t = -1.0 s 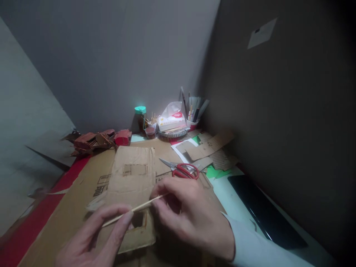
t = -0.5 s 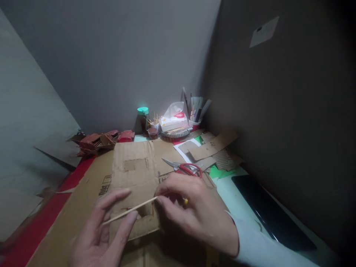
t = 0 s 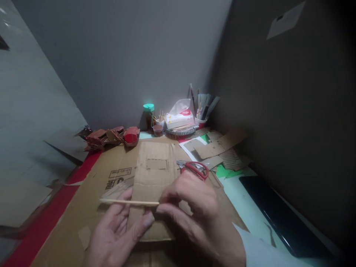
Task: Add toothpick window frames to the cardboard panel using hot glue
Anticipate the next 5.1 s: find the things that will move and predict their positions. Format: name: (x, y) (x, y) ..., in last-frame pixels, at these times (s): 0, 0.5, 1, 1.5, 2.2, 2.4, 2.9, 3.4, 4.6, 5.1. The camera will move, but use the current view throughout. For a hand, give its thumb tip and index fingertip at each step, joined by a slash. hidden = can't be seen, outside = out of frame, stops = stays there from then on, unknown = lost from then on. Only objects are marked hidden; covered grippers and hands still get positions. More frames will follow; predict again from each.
cardboard panel with window cutouts: (147, 188) (148, 188) (151, 187) (154, 185) (151, 183) (154, 181) (157, 186) (167, 186) stops
long pointed wooden stick: (132, 202) (128, 206) (125, 208) (129, 206) (126, 208) (126, 214) (142, 197) (137, 214) (165, 211) (160, 207)
right hand: (157, 204)/(163, 208) (169, 190)/(170, 185) (154, 206)/(160, 209) (159, 208)/(155, 205) (172, 194)/(166, 186) (159, 207)/(156, 213) (163, 203)/(161, 209) (164, 213)/(160, 218) (175, 214)/(172, 223) (178, 202)/(177, 209)

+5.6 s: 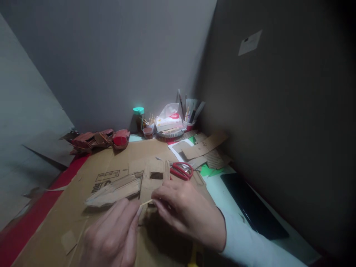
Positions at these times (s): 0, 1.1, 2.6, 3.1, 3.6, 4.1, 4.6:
long pointed wooden stick: (143, 204) (151, 200) (148, 207) (151, 208) (153, 210) (148, 222) (139, 199)
right hand: (157, 202)/(155, 208) (155, 204)/(155, 208) (160, 226)/(158, 221) (153, 230)/(154, 217) (163, 212)/(160, 221) (157, 200)/(157, 215) (152, 189)/(158, 199)

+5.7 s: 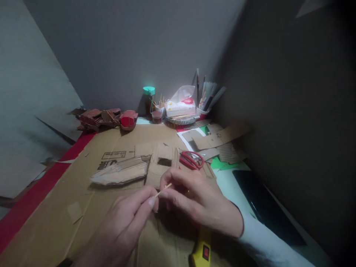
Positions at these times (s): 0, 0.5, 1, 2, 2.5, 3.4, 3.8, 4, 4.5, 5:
long pointed wooden stick: (158, 194) (156, 195) (159, 197) (168, 203) (161, 161) (157, 130) stops
short wooden stick piece: hidden hidden hidden hidden (201, 143) (186, 151) (172, 173) (170, 182) (164, 188) (155, 184)
right hand: (161, 193)/(164, 197) (162, 194)/(160, 205) (163, 198)/(160, 213) (175, 200)/(177, 217) (202, 142)/(199, 153) (190, 149)/(184, 160) (176, 179)/(177, 189) (171, 185)/(171, 192) (170, 178)/(176, 179) (169, 176)/(168, 179)

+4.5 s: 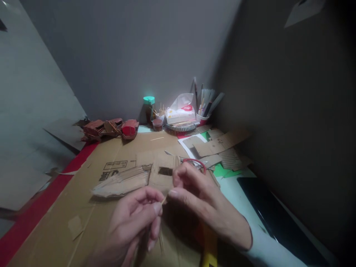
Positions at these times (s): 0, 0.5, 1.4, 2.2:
short wooden stick piece: (164, 200) (155, 197) (167, 222) (139, 202)
yellow hot glue gun: (209, 243) (209, 243) (209, 243) (203, 222)
left hand: (164, 200)/(163, 203) (165, 198)/(161, 188) (169, 206)/(167, 219) (133, 198)/(130, 198)
right hand: (169, 190)/(176, 191) (168, 188)/(167, 191) (167, 203)/(168, 210) (197, 241)/(206, 213)

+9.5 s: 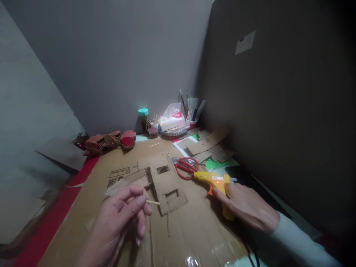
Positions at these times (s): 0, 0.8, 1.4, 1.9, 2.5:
short wooden stick piece: (153, 202) (177, 224) (174, 215) stops
yellow hot glue gun: (216, 185) (210, 181) stops
left hand: (150, 193)/(146, 199) (178, 206)/(169, 219) (173, 203)/(166, 217) stops
right hand: (213, 188)/(230, 206) (170, 208)/(168, 208) (172, 200)/(175, 206) (170, 203)/(173, 209) (170, 206)/(171, 210)

